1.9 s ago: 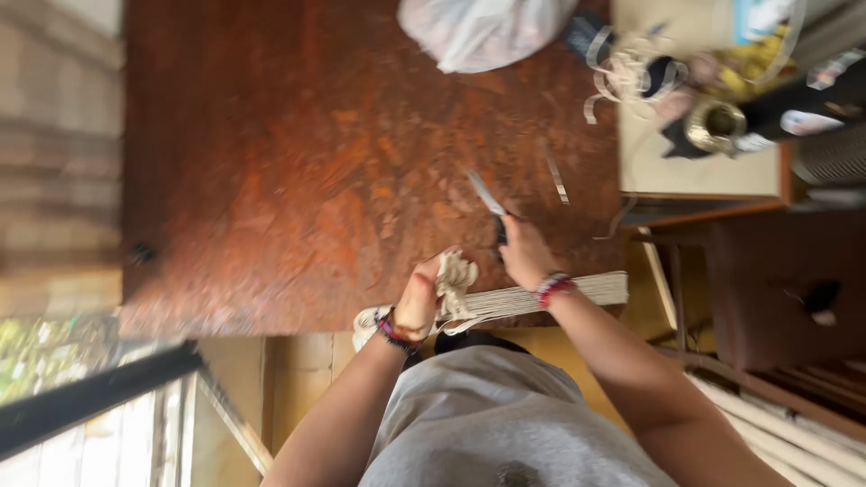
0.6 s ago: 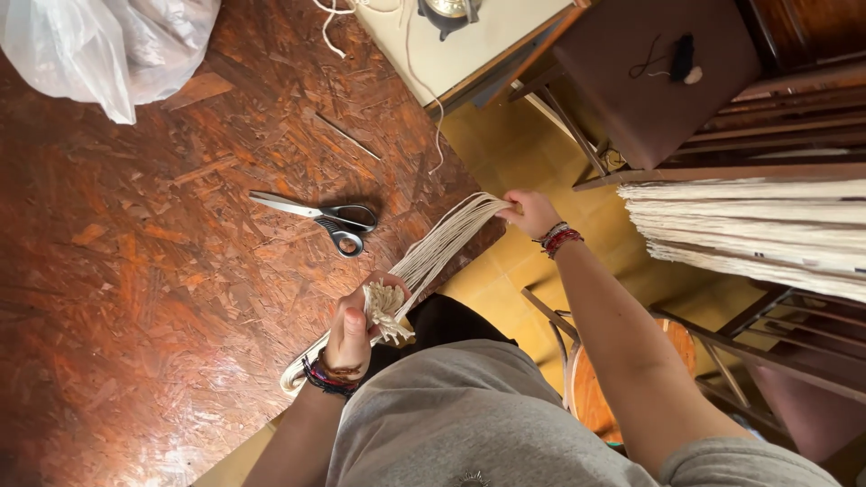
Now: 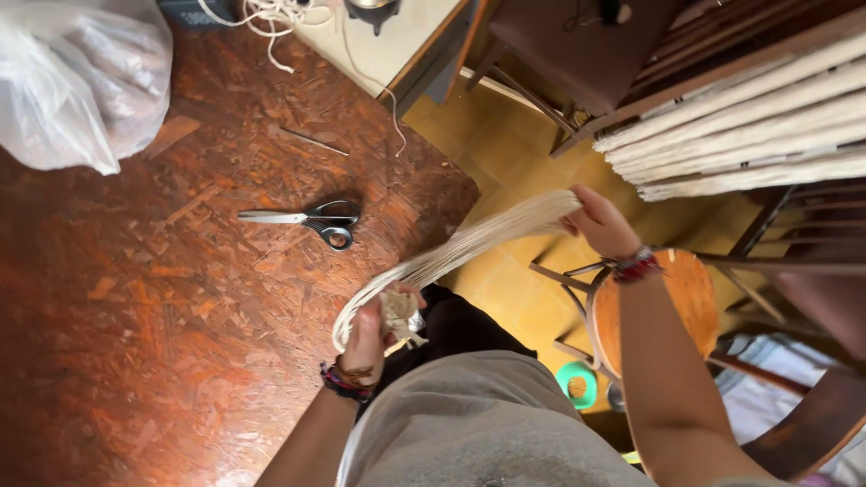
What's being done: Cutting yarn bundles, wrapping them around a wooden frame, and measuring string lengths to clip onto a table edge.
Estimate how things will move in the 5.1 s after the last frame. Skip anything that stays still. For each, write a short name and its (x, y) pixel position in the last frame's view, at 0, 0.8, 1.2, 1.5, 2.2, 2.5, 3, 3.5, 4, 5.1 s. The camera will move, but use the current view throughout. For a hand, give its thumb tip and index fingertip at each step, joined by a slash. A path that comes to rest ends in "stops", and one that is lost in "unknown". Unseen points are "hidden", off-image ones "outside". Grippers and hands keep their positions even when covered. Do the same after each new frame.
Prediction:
bundle of cream yarn strands: (440, 257) (719, 228) (785, 190) (815, 179) outside outside (830, 158) (843, 146) (813, 143) outside
left hand: (373, 310)/(428, 304) (637, 181)/(639, 210) (685, 191)/(667, 154) (822, 220)/outside outside (865, 185)/(852, 175) (742, 159)/(738, 149) (744, 142)/(764, 135) (654, 137)/(662, 130) outside
right hand: (568, 207)/(562, 206) (789, 258)/(793, 245) outside (817, 196)/(831, 181) outside outside outside outside outside outside

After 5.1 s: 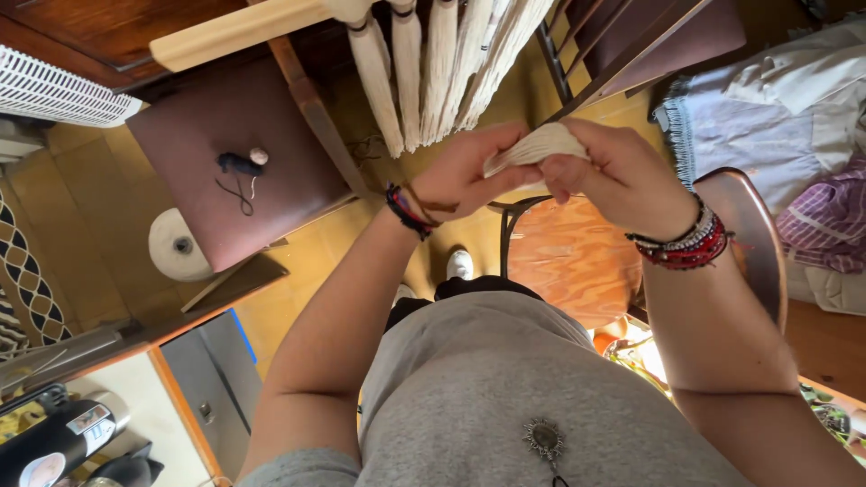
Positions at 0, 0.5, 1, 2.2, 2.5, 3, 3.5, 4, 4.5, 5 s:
bundle of cream yarn strands: (537, 146) (610, 102) (609, 132) outside outside outside outside outside outside outside
left hand: (537, 174)/(527, 162) (604, 120)/(593, 116) (513, 174)/(505, 163) outside outside (503, 40)/(493, 43) outside outside outside outside
right hand: (543, 162)/(542, 177) (618, 104)/(616, 131) (717, 87)/(713, 121) outside outside outside outside outside outside outside

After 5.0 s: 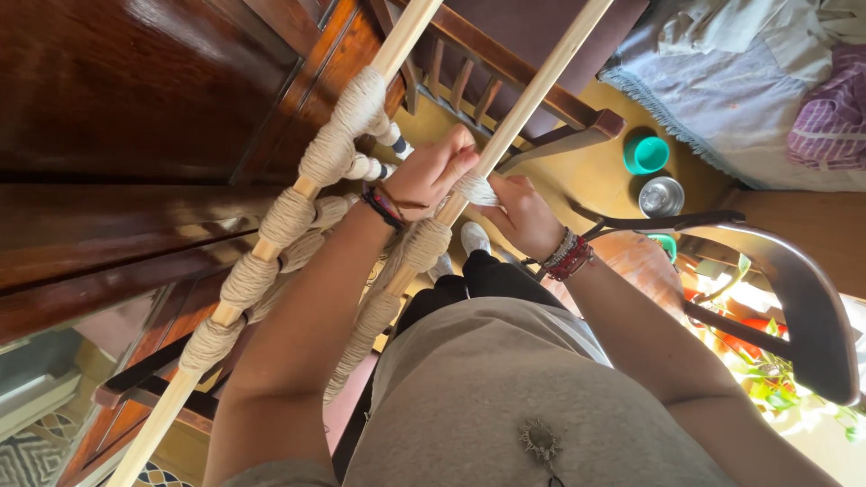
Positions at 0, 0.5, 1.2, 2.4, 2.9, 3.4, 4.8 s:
left hand: (478, 154)/(468, 155) (477, 147)/(475, 151) (480, 145)/(475, 153) (461, 165)/(459, 149) (433, 235)/(437, 228) (430, 215)/(432, 208) (463, 200)/(488, 181)
right hand: (470, 211)/(491, 206) (479, 201)/(492, 197) (475, 197)/(490, 190) (464, 208)/(477, 193) (463, 205)/(471, 191) (464, 209)/(472, 193) (483, 190)/(481, 170)

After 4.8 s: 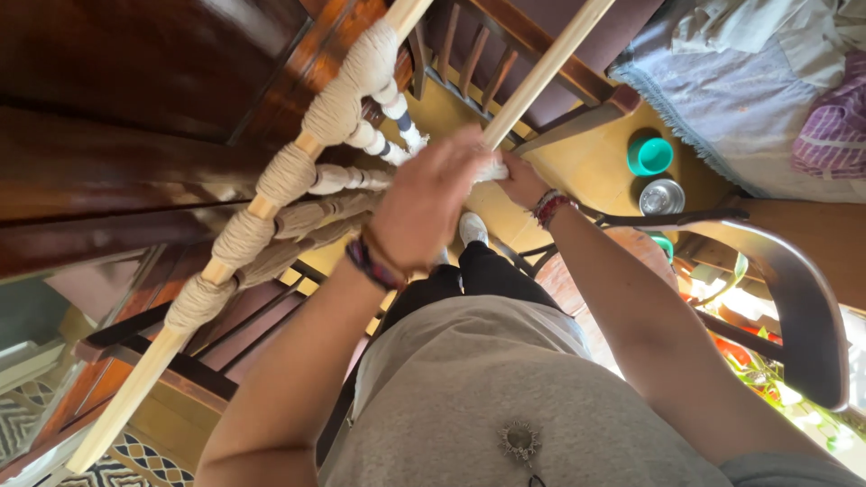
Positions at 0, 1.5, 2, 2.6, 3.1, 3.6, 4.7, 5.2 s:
bundle of cream yarn strands: (490, 168) (480, 170) (479, 166) (485, 165) (476, 163) (479, 162) (494, 176) (528, 153)
left hand: (472, 172)/(500, 154) (489, 144)/(480, 160) (483, 164)/(489, 150) (491, 164)/(488, 155) (467, 156)/(482, 145) (486, 150)/(475, 93) (556, 194)/(570, 224) (581, 159)/(593, 186)
right hand: (488, 176)/(488, 155) (489, 180)/(489, 152) (459, 184)/(469, 160) (472, 166)/(481, 163) (451, 181)/(459, 158) (454, 181)/(460, 168) (520, 263)/(506, 245) (566, 226)/(564, 237)

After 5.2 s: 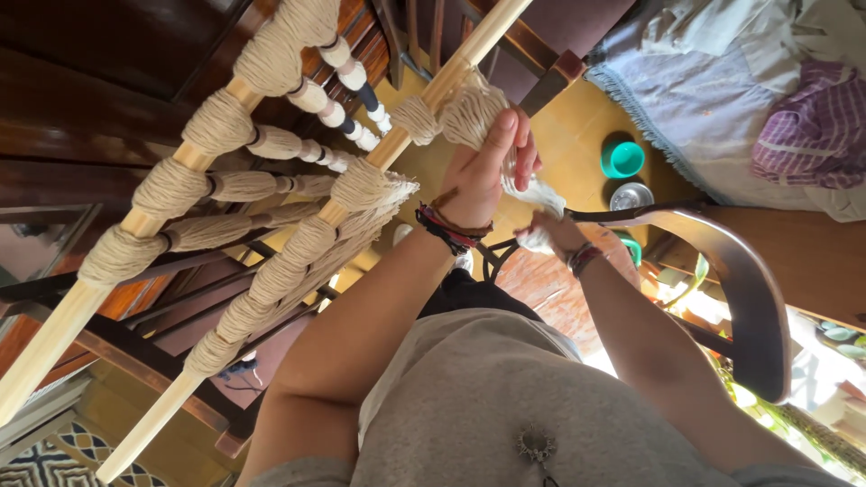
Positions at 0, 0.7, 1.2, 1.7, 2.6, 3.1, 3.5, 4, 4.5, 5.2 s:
bundle of cream yarn strands: (476, 124) (489, 132) (461, 148) (438, 144) (428, 141) (432, 148) (430, 149) (422, 159) (421, 154) hidden
left hand: (507, 111)/(521, 142) (528, 124)/(538, 154) (522, 175)/(515, 200) (463, 173)/(451, 170) (415, 130)/(432, 110) (424, 142)/(431, 124) (422, 141)/(430, 117) (414, 147)/(414, 133) (399, 145)/(404, 116) outside
right hand: (521, 209)/(521, 222) (573, 150)/(563, 167) (519, 203)/(536, 194) (501, 184)/(504, 146) (417, 152)/(435, 135) (426, 150)/(440, 150) (426, 150)/(438, 152) (415, 157)/(430, 162) (411, 171)/(434, 137) outside

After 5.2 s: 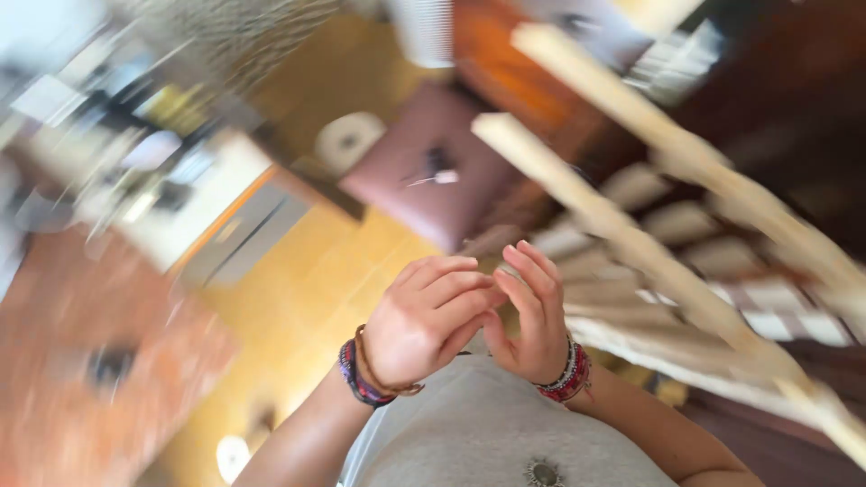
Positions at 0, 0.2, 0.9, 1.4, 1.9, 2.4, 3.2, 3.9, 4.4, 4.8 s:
white string from a spool: hidden hidden hidden outside outside (217, 465) outside outside outside outside
left hand: (494, 311)/(494, 299) (331, 338)/(327, 332) outside outside outside outside outside outside outside outside
right hand: (488, 311)/(499, 272) (341, 328)/(317, 298) outside outside (235, 472)/(221, 471) (250, 452)/(238, 448) (185, 472)/(181, 474) outside outside outside/(40, 471)

